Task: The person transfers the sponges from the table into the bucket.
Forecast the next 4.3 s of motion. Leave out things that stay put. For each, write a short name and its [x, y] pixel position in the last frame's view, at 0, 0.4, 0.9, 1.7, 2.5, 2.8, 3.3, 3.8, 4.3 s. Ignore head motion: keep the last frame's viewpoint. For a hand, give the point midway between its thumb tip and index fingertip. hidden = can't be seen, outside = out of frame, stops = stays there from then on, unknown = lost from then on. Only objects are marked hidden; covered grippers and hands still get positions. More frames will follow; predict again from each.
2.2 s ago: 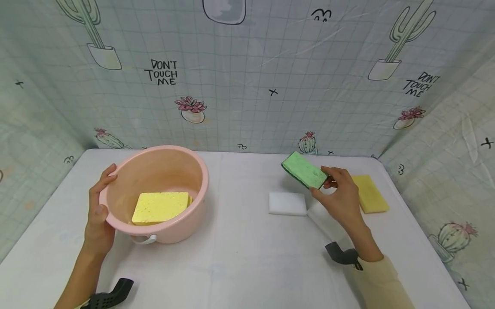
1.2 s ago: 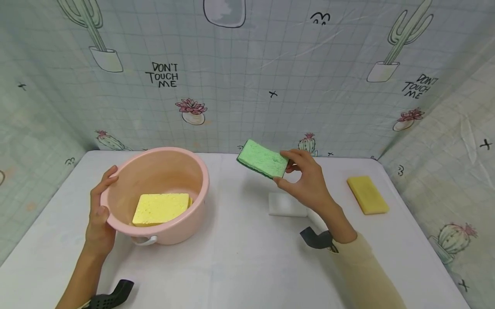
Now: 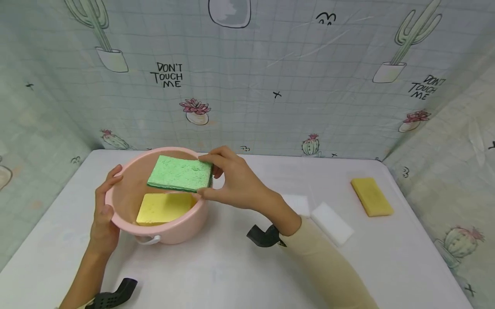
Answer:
green sponge: [180, 174] [162, 184] [154, 195] [152, 195] [164, 201] [166, 198] stops
right hand: [198, 177] [178, 185] [167, 194] [164, 193] [168, 195] [179, 191] [229, 190] [270, 203] [301, 205]

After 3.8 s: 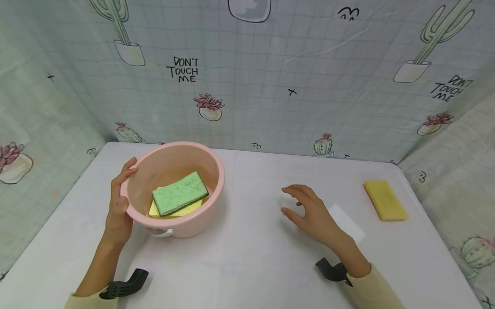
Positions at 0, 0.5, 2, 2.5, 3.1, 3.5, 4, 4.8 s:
dark yellow sponge: [386, 201] [386, 201] [386, 201] [385, 199] [383, 200] [376, 191] [357, 180] [329, 170]
right hand: [282, 202] [313, 205] [388, 206] [396, 210] [395, 211] [389, 204] [372, 192] [343, 179]

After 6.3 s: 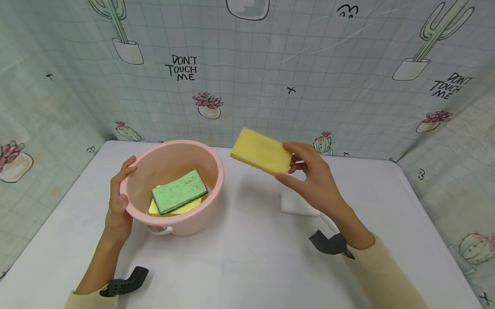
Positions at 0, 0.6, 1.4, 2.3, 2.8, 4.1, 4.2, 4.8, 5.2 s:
dark yellow sponge: [261, 152] [221, 156] [175, 179] [176, 196] stops
right hand: [279, 161] [240, 164] [194, 178] [184, 181] [213, 176] [295, 198] [300, 199] [311, 202] [312, 205]

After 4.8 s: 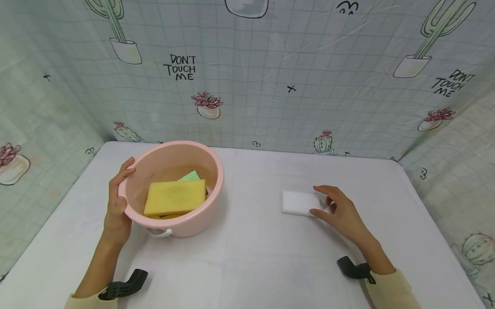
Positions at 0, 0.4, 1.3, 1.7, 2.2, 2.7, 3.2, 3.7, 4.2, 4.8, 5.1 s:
white sponge: [301, 203] [301, 202] [300, 200] [295, 192] [283, 182] [257, 166] [227, 161] [196, 163] [180, 162] [180, 166] [177, 165]
right hand: [312, 202] [313, 205] [312, 205] [308, 197] [299, 188] [273, 173] [246, 165] [215, 163] [197, 161] [184, 160] [182, 156]

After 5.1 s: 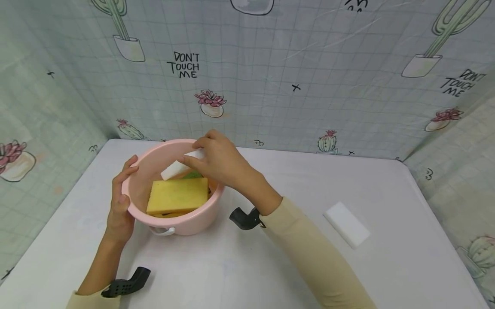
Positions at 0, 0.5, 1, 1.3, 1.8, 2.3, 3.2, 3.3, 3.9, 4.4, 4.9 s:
right hand: [185, 155] [180, 155] [178, 155] [178, 153] [197, 150] [260, 167] [334, 209] [339, 213] [360, 226] [357, 233] [357, 231]

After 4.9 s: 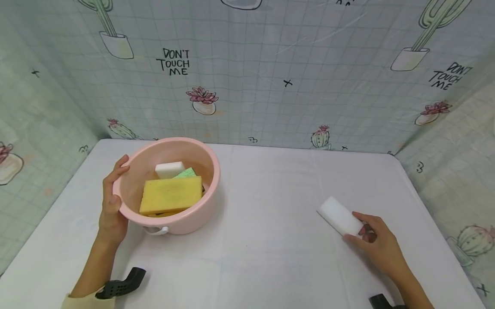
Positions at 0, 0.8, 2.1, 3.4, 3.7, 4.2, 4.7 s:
white sponge: [340, 217] [325, 205] [270, 186] [190, 180] [172, 180] [164, 181] [165, 190]
right hand: [350, 225] [337, 211] [284, 190] [207, 181] [189, 180] [178, 180] [177, 185]

